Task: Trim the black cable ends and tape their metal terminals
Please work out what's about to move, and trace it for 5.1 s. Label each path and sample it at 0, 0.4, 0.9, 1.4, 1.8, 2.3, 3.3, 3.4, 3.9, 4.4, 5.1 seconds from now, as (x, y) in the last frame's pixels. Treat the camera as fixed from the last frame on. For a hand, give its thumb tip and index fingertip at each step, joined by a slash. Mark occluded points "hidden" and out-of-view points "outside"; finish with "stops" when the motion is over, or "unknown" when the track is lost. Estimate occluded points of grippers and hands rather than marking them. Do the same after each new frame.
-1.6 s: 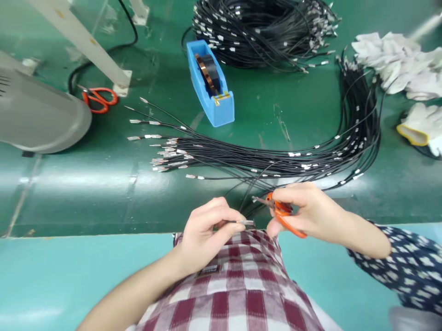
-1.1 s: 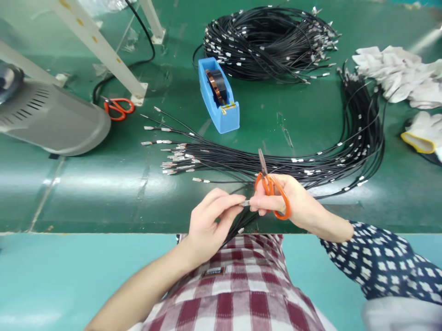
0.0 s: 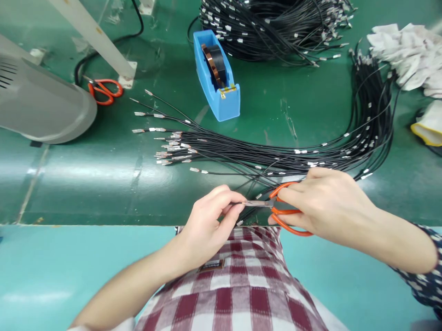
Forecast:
orange-handled scissors: (278, 206) (279, 208) (278, 210) (278, 210) (279, 212) (277, 215) (278, 214) (278, 212) (243, 163) (215, 155) (230, 158)
black cable with metal terminal: (242, 203) (241, 204) (241, 208) (242, 209) (242, 212) (241, 214) (242, 214) (242, 213) (205, 172) (211, 182) (220, 181)
left hand: (238, 204)/(246, 206) (237, 205)/(246, 208) (238, 206)/(247, 210) (237, 208)/(246, 212) (237, 210)/(247, 212) (235, 212)/(243, 214) (237, 214)/(246, 214) (236, 211)/(243, 210) (205, 174)/(212, 176) (215, 184)/(219, 192) (223, 187)/(224, 186)
right hand: (276, 204)/(295, 207) (276, 206)/(298, 211) (278, 206)/(297, 212) (277, 207)/(295, 209) (287, 200)/(298, 215) (268, 213)/(291, 214) (271, 213)/(292, 217) (266, 210)/(289, 216) (222, 173)/(231, 167) (204, 181)/(216, 170) (218, 173)/(225, 167)

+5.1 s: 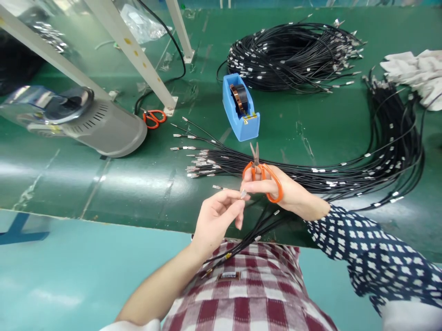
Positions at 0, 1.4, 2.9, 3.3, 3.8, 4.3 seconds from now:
orange-handled scissors: (260, 177) (300, 155) stops
black cable with metal terminal: (243, 195) (228, 193) (220, 194) (225, 201) (217, 194) (221, 195)
small piece of amber tape: hidden (247, 123) (241, 198) (243, 204) (237, 204) (239, 202)
left hand: (246, 200)/(246, 199) (235, 193)/(233, 200) (238, 194)/(231, 203) (247, 200)/(238, 209) (237, 193)/(229, 200) (242, 195)/(233, 204)
right hand: (243, 188)/(248, 183) (245, 123)/(243, 131) (241, 207)/(255, 197) (246, 210)/(259, 200) (265, 205)/(271, 197) (239, 207)/(258, 194)

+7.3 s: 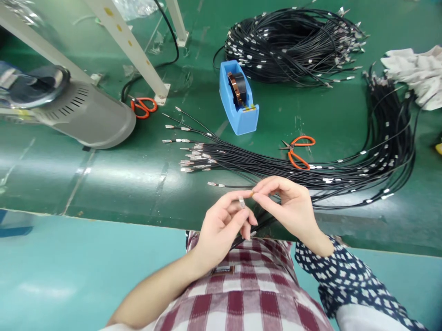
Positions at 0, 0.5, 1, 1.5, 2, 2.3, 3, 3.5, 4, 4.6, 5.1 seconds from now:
small piece of amber tape: (252, 194) (255, 200) (252, 202) (251, 202) (251, 201) (248, 200) (245, 196) (245, 200) stops
left hand: (251, 206)/(251, 195) (253, 207)/(241, 184) (251, 207)/(249, 189) (251, 209)/(250, 192) (251, 203)/(250, 195) (243, 197)/(242, 197) (246, 198)/(242, 198) (244, 200)/(243, 197) (251, 207)/(247, 187) (251, 207)/(251, 188) (252, 207)/(252, 189)
right hand: (254, 194)/(260, 200) (258, 199)/(267, 194) (252, 203)/(264, 194) (251, 201)/(264, 195) (250, 201)/(261, 198) (251, 198)/(259, 198) (241, 215)/(247, 197) (243, 202)/(248, 207) (250, 200)/(252, 206) stops

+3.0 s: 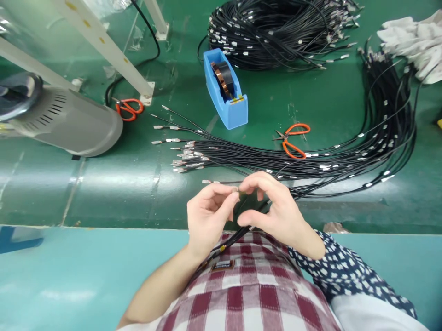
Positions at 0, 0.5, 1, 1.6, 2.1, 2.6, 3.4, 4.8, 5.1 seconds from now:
left hand: (239, 193)/(235, 193) (238, 196)/(236, 193) (244, 202)/(240, 181) (245, 202)/(244, 182) (246, 202)/(245, 184) (238, 192)/(240, 185) (245, 202)/(236, 186) (242, 197)/(239, 202) (243, 196)/(241, 201)
right hand: (234, 212)/(240, 192) (237, 198)/(242, 202) (243, 195)/(246, 201) (239, 196)/(245, 201) (242, 194)/(247, 200) (241, 195)/(245, 203) (244, 196)/(247, 203) (240, 193)/(242, 198) (240, 194)/(239, 196)

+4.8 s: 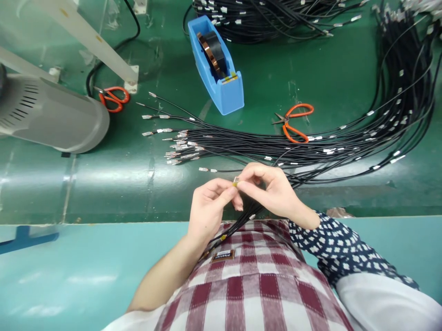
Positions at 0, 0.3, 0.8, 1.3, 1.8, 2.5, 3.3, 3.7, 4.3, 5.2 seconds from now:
left hand: (240, 187)/(237, 192) (241, 185)/(239, 191) (236, 183)/(230, 186) (233, 178)/(239, 176) (237, 183)/(239, 186) (237, 186)/(239, 188) (217, 174)/(239, 168) (235, 183)/(244, 186) (231, 179)/(237, 181) (234, 180)/(235, 188)
right hand: (238, 183)/(240, 188) (238, 183)/(236, 186) (231, 200)/(231, 187) (242, 193)/(241, 197) (238, 196)/(237, 204) (236, 195)/(245, 209) (231, 191)/(242, 206) (232, 196)/(240, 208) (230, 188)/(234, 193) (227, 193)/(238, 205)

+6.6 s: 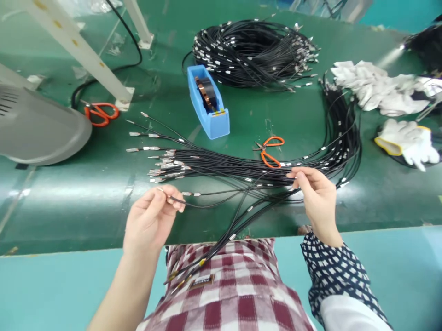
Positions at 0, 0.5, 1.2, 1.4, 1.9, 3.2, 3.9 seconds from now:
black cable with metal terminal: (204, 206) (189, 236) (189, 210) (187, 212) (184, 211) (162, 229) (165, 223)
left hand: (167, 191)/(171, 194) (166, 244)/(178, 245) (147, 209)/(155, 209) (147, 211)/(154, 211) (153, 208)/(154, 209) (154, 231)/(156, 242) (155, 222)/(156, 242)
right hand: (296, 173)/(291, 170) (239, 209)/(227, 202) (272, 189)/(270, 184) (283, 186)/(276, 184) (277, 187)/(278, 188) (164, 232)/(167, 228) (171, 221)/(175, 231)

